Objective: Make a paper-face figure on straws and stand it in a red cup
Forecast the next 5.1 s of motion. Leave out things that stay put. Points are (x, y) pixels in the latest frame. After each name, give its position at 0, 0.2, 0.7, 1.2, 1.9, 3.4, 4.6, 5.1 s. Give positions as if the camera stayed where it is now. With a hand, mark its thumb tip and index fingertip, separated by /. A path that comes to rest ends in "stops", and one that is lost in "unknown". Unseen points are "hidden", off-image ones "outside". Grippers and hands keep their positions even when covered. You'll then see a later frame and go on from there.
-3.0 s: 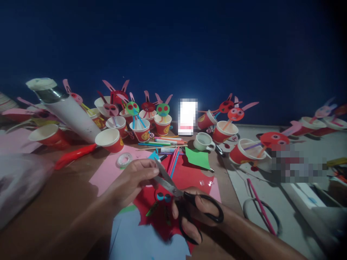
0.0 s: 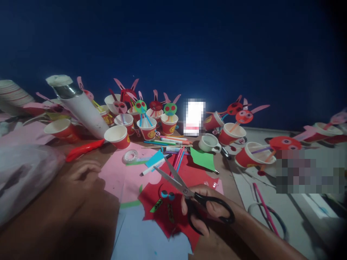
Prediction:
black-handled scissors: (190, 194) (194, 188) (198, 183) (198, 179) (186, 193) (183, 201) stops
red paper face with green ears on straws: (170, 186) (170, 186) (170, 186) (175, 188) (128, 168) (132, 176) (135, 177) (136, 177)
right hand: (211, 207)/(186, 217) (211, 198)/(189, 207) (214, 192)/(188, 196) (213, 189)/(187, 194) (188, 215)/(183, 200) (186, 235)/(179, 215) (185, 236)/(178, 222) (187, 229)/(187, 222)

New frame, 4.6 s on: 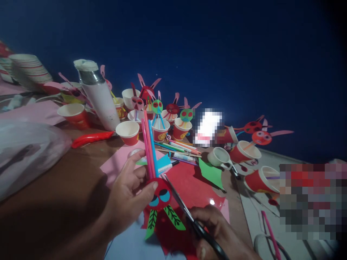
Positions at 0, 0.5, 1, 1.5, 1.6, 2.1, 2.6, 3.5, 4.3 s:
black-handled scissors: (192, 220) (193, 219) (192, 219) (191, 217) (192, 215) (196, 219) (194, 219) (193, 219) (195, 211)
left hand: (160, 181)/(148, 152) (159, 180)/(148, 151) (161, 179)/(148, 151) (160, 178)/(151, 151) (160, 179)/(153, 152) stops
right hand: outside/(185, 241) (201, 256)/(194, 243) (198, 256)/(197, 244) (196, 257)/(191, 240) (198, 256)/(190, 236) (208, 259)/(188, 236) outside/(192, 241) (196, 258)/(193, 239) (199, 246)/(189, 227)

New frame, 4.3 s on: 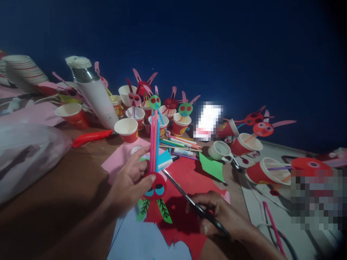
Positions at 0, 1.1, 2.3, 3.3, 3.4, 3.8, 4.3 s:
black-handled scissors: (194, 204) (190, 189) (252, 217) (252, 217) (252, 217) (232, 207) (215, 199)
red paper face with green ears on straws: (154, 178) (148, 160) (193, 189) (180, 174) (180, 175) (184, 180) hidden
left hand: (160, 174)/(152, 148) (151, 161)/(147, 156) (177, 209)/(174, 214) (188, 193)/(181, 200) (188, 195)/(180, 202) (191, 203)/(182, 208) unknown
right hand: (199, 237)/(190, 220) (203, 194)/(199, 192) (205, 192)/(213, 206) (197, 194)/(195, 203) (198, 190)/(195, 200) (200, 185)/(197, 194) (197, 187)/(196, 194)

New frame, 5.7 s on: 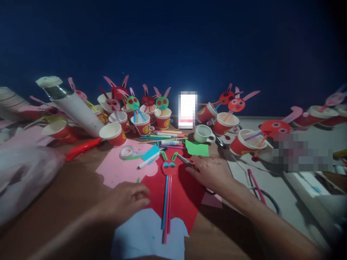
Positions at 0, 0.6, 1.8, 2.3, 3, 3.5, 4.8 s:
black-handled scissors: (191, 164) (185, 163) (198, 170) stops
small green paper piece: (138, 180) (137, 182) (170, 183) (170, 179) (170, 181) (170, 186) (170, 186)
left hand: (148, 198)/(150, 200) (134, 184)/(138, 180) (170, 185)/(166, 184) (168, 181)/(169, 179) (166, 184)/(169, 186) (167, 186)/(171, 185) (162, 187)/(167, 188)
right hand: (189, 167)/(194, 164) (185, 169)/(189, 168) (170, 190)/(173, 192) (175, 181)/(175, 187) (173, 183)/(174, 185) (177, 188)/(174, 191) (177, 187)/(174, 187)

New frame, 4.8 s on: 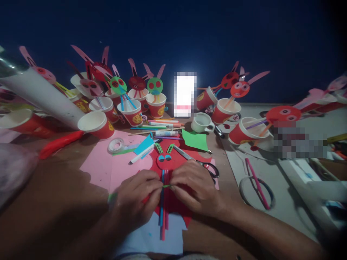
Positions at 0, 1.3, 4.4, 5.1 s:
small green paper piece: (166, 186) hidden hidden (131, 161)
white glue stick: (165, 133) (165, 133) (165, 133) (158, 135)
left hand: (157, 186)/(163, 188) (162, 193)/(169, 194) (162, 195)/(169, 199) (128, 161)/(130, 163)
right hand: (174, 186)/(171, 187) (204, 161)/(202, 162) (174, 124)/(170, 121) (168, 140)/(166, 135)

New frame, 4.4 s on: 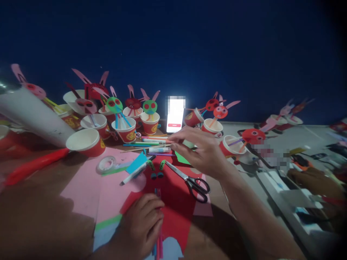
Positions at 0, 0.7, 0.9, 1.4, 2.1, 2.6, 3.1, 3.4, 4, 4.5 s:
small green paper piece: hidden (127, 183) hidden hidden hidden (124, 182) (165, 223) (138, 187) (140, 201) (141, 201)
white glue stick: (158, 149) (153, 154) (137, 194) (118, 199) (122, 199) (142, 197) (153, 195) (137, 187) (142, 197) (142, 193)
clear glue stick cap: hidden hidden hidden (147, 206) hidden hidden hidden (161, 184) (173, 184) (173, 184)
left hand: (158, 219)/(166, 224) (123, 184)/(126, 186) (112, 171)/(114, 168) (102, 173)/(95, 180) (110, 174)/(101, 183) (126, 186)/(123, 194) (160, 221)/(160, 229) (140, 192)/(139, 193) (142, 205)/(143, 206) (142, 203)/(144, 204)
right hand: (172, 148)/(168, 144) (163, 158)/(161, 153) (150, 201)/(147, 194) (146, 210)/(146, 211) (157, 196)/(156, 185) (154, 193)/(152, 188) (153, 196)/(149, 193) (162, 178)/(160, 178) (153, 206)/(151, 220) (154, 194)/(149, 214)

